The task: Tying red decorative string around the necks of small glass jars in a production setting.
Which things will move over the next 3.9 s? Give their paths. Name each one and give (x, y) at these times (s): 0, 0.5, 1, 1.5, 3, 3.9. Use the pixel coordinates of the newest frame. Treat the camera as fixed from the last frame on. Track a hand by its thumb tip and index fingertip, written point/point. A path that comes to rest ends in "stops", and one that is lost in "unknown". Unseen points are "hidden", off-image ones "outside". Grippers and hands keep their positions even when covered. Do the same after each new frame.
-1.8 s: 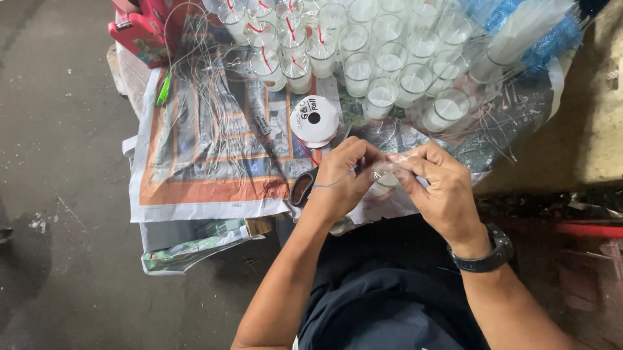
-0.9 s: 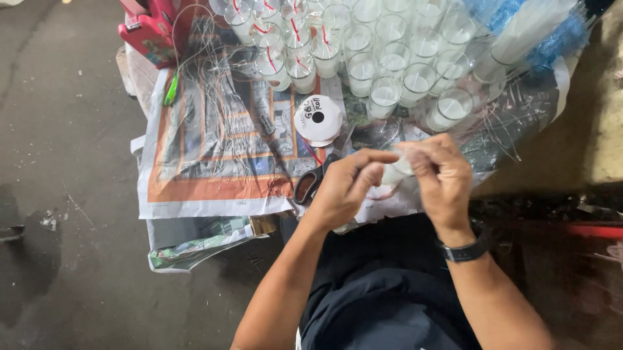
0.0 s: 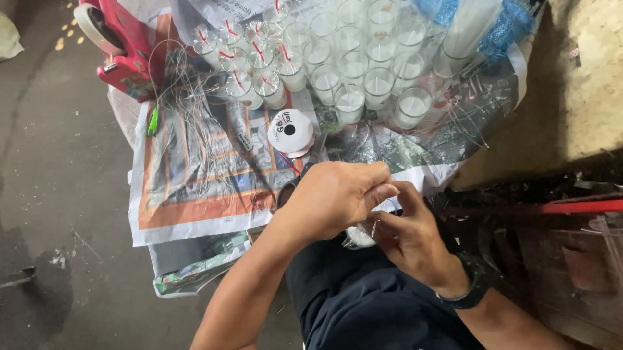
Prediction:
plastic-wrapped glass candle jar: (361, 233) (371, 195) (354, 229) (379, 159) (370, 171) (366, 178)
blue ribbon piece: hidden (370, 188) (369, 195) (395, 207) (370, 177) hidden
left hand: (393, 190)/(370, 193) (355, 194)/(354, 198) (345, 175)/(348, 179) (382, 211)/(389, 207) (377, 205)/(373, 214) (307, 166)/(307, 150)
right hand: (374, 224)/(363, 218) (397, 181)/(387, 179) (397, 216)/(383, 219) (423, 160)/(419, 161) (366, 153)/(368, 153) (364, 169)/(368, 172)

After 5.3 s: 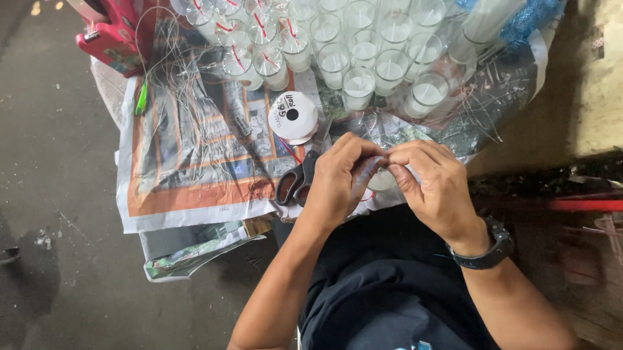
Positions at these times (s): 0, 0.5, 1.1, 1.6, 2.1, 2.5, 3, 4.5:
blue ribbon piece: (378, 162) (385, 160) (388, 160) (391, 163) (394, 166) (398, 177) (401, 193) (390, 177)
left hand: (385, 156)/(384, 154) (382, 162)/(380, 170) (383, 161)/(382, 171) (383, 158)/(385, 170) (390, 157)/(389, 172) (390, 166)/(382, 168) (386, 163)/(371, 167) (390, 158)/(382, 158)
right hand: (390, 161)/(390, 169) (396, 163)/(393, 164) (386, 170)/(390, 174) (381, 171)/(384, 170) (388, 163)/(399, 176) (398, 176)/(409, 186) (420, 215)/(404, 217) (405, 191)/(388, 189)

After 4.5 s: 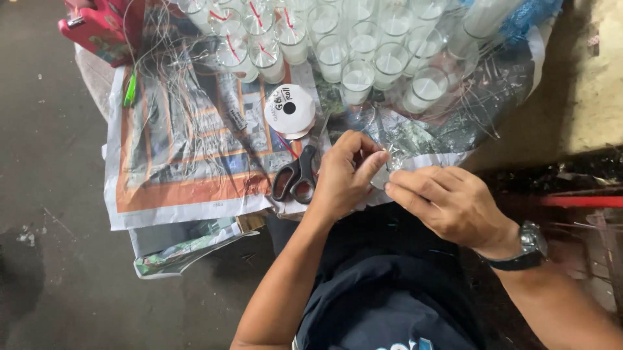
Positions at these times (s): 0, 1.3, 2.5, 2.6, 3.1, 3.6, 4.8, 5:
plastic-wrapped glass candle jar: (384, 174) (392, 183) (395, 184) (394, 184) (390, 184) (390, 182) (383, 176) (383, 176)
blue ribbon piece: (387, 173) (386, 148) (403, 157) (403, 159) (396, 165) (395, 177) (384, 184) (389, 180)
left hand: (387, 154)/(379, 154) (391, 148)/(387, 152) (399, 161)/(402, 159) (395, 163)/(401, 159) (390, 161)/(391, 169) (378, 161)/(377, 158) (298, 189)/(289, 163) (300, 197)/(295, 168)
right hand: (403, 187)/(385, 185) (402, 157)/(397, 161) (413, 160)/(406, 165) (419, 158)/(410, 162) (400, 167)/(393, 167) (407, 182)/(407, 182) (368, 186)/(366, 162) (357, 180)/(355, 160)

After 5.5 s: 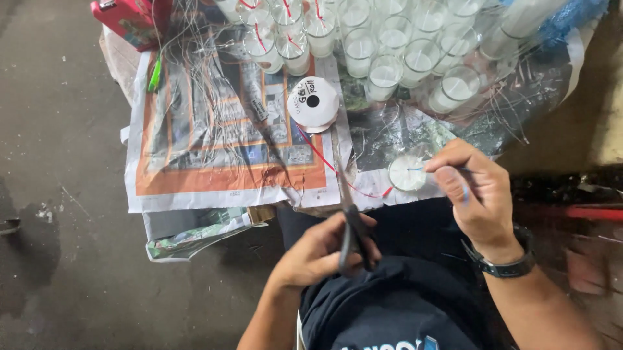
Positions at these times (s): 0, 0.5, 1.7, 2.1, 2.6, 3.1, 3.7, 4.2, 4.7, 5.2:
plastic-wrapped glass candle jar: (407, 173) (407, 173) (407, 173) (407, 173) (407, 173) (407, 165) (393, 163) (393, 163) (393, 163) (396, 170)
blue ribbon piece: (428, 169) (489, 143) (379, 240) (380, 208) (419, 212) (414, 199) (410, 177) (441, 161) hidden hidden
black-handled scissors: (352, 222) (401, 237) (296, 204) (315, 176) (302, 188) stops
red ribbon strand: (352, 187) (352, 187) (352, 187) (352, 178) (395, 196) (347, 130) (399, 144) (399, 158) (391, 165) (396, 170)
left hand: (359, 258)/(372, 225) (402, 276)/(418, 248) (276, 235)/(279, 209) (294, 189)/(294, 183) (377, 198)/(366, 198) (323, 128)/(332, 132) (384, 140)/(388, 139) (370, 164)/(362, 156) (393, 180)/(395, 177) (386, 174)/(384, 176)
right hand: (442, 168)/(428, 172) (461, 166)/(444, 171) (377, 209)/(373, 198) (382, 202)/(381, 205) (413, 205)/(422, 199) (388, 187)/(415, 137) (417, 154)/(411, 123) (414, 169)/(415, 165) (443, 217)/(429, 182) (394, 161)/(376, 141)

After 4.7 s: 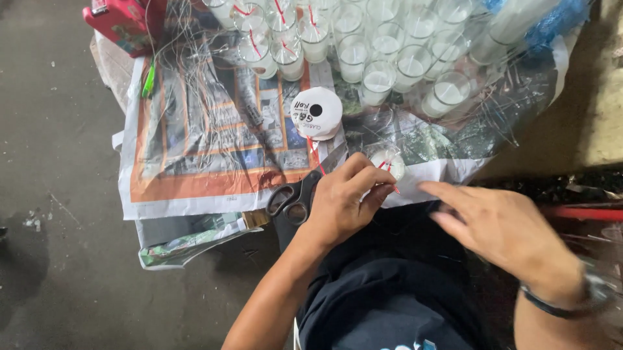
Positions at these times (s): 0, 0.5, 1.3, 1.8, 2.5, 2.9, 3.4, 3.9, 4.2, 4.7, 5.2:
plastic-wrapped glass candle jar: (387, 164) (391, 175) (396, 178) (397, 170) (397, 170) (399, 167) (395, 164) stops
black-handled scissors: (303, 191) (303, 191) (303, 191) (303, 191) (303, 191) (303, 191) (303, 191) (303, 191) (303, 191) (313, 176) (302, 215)
red ribbon strand: (387, 170) (384, 171) (402, 157) (405, 167) (396, 166) (396, 174) (393, 173) (387, 176) (388, 177) (383, 183) (383, 183)
left hand: (389, 184)/(390, 181) (382, 178)/(380, 181) (403, 154)/(393, 149) (395, 160)/(396, 163) (380, 167)/(377, 169) (373, 190)/(371, 192) (377, 198)/(372, 193) (385, 200)/(370, 206) (393, 211)/(376, 216) (311, 193)/(313, 178) (282, 242)/(287, 210)
right hand: (438, 220)/(424, 185) (389, 166)/(371, 146) (405, 161)/(399, 161) (423, 154)/(410, 155) (409, 158)/(410, 158) (413, 158)/(416, 161) (407, 176)/(411, 160) (391, 157)/(397, 159) (393, 144)/(396, 153) (413, 168)/(429, 125) (406, 181)/(428, 155)

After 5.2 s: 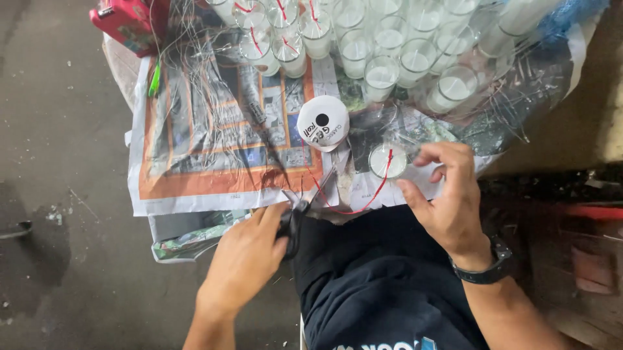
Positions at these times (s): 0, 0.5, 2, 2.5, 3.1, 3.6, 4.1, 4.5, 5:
black-handled scissors: (298, 214) (362, 285) (285, 161) (282, 166) (282, 166) (282, 166) (282, 166) (292, 158) (325, 235)
red ribbon strand: (378, 192) (378, 194) (385, 190) (392, 177) (386, 171) (338, 171) (371, 179) (371, 179) (376, 187)
left hand: (279, 240)/(285, 208) (349, 307)/(371, 285) (285, 188)/(274, 174) (399, 207)/(390, 203) (390, 199)/(378, 221) (376, 218)/(374, 227) (333, 207)/(327, 195) (288, 184)/(280, 159) (342, 262)/(347, 229)
right hand: (401, 181)/(424, 154) (394, 184)/(389, 182) (387, 164)/(385, 134) (384, 156)/(385, 143) (395, 140)/(401, 153) (384, 141)/(388, 151) (382, 153)/(384, 126) (389, 179)/(415, 123) (396, 175)/(383, 171)

